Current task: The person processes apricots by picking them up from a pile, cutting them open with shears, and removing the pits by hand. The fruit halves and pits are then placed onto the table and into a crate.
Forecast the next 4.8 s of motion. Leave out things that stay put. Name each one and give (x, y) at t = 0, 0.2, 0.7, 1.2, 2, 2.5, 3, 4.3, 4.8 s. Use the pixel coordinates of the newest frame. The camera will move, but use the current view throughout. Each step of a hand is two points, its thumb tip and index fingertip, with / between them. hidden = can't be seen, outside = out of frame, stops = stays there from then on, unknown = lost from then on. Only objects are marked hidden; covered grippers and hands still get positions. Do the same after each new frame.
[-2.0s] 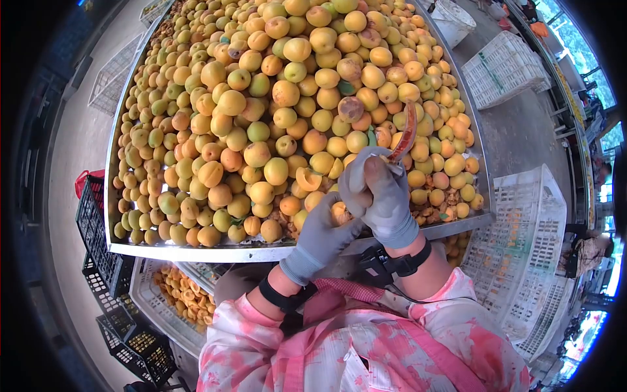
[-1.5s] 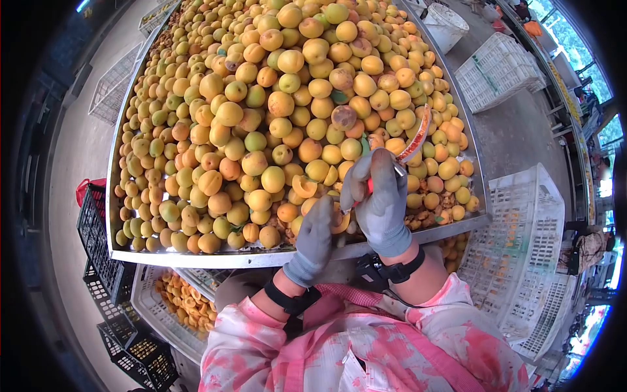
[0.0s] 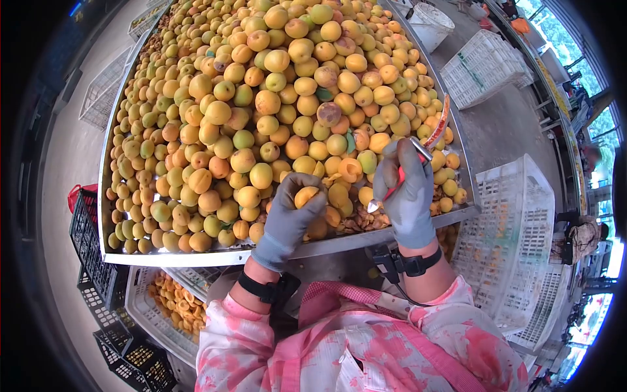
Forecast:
red-handled curved knife: (419, 153) (373, 172) (336, 185) (330, 188) (351, 194) (362, 172) (364, 175) (332, 188) (336, 179)
whole yellow apricot: hidden hidden hidden hidden hidden (333, 191) (309, 180) (313, 194) (310, 188)
left hand: (322, 193)/(316, 182) (327, 194)/(315, 181) (309, 199)/(310, 179) (284, 186)/(296, 176) (287, 181)/(290, 160) (319, 197)/(320, 171) (293, 183)/(305, 164) (306, 197)/(321, 177) (313, 193)/(309, 174)
right hand: (404, 143)/(386, 153) (360, 168)/(351, 175) (323, 192)/(316, 188) (321, 198)/(319, 191) (335, 211)/(350, 179) (340, 191)/(348, 158) (364, 177)/(350, 161) (325, 198)/(329, 164) (329, 184)/(331, 150)

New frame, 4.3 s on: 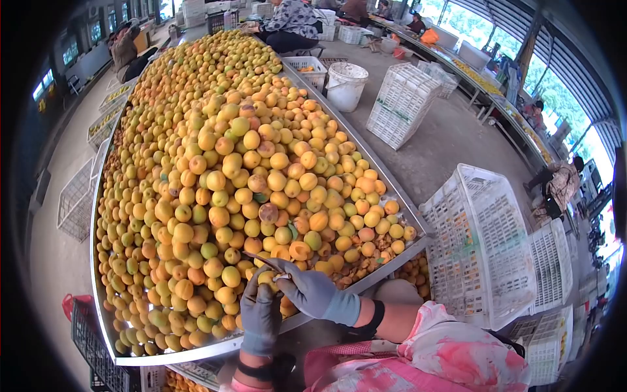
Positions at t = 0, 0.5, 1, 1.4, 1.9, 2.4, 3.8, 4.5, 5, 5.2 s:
red-handled curved knife: (281, 273) (283, 266) (286, 274) (294, 264) (288, 271) (289, 276) (285, 282) stops
left hand: (262, 286)/(273, 267) (268, 281)/(264, 266) (253, 282)/(264, 260) (257, 282)/(263, 258) (269, 285)/(271, 262) (261, 280)/(263, 259) (267, 285)/(275, 269) (273, 284)/(268, 264) (270, 285)/(262, 265) (273, 288)/(269, 270)
right hand: (278, 282)/(274, 256) (278, 271)/(273, 244) (292, 266)/(279, 284) (290, 269)/(279, 255) (289, 269)/(275, 258) (289, 275)/(276, 261) (285, 292)/(278, 258) stops

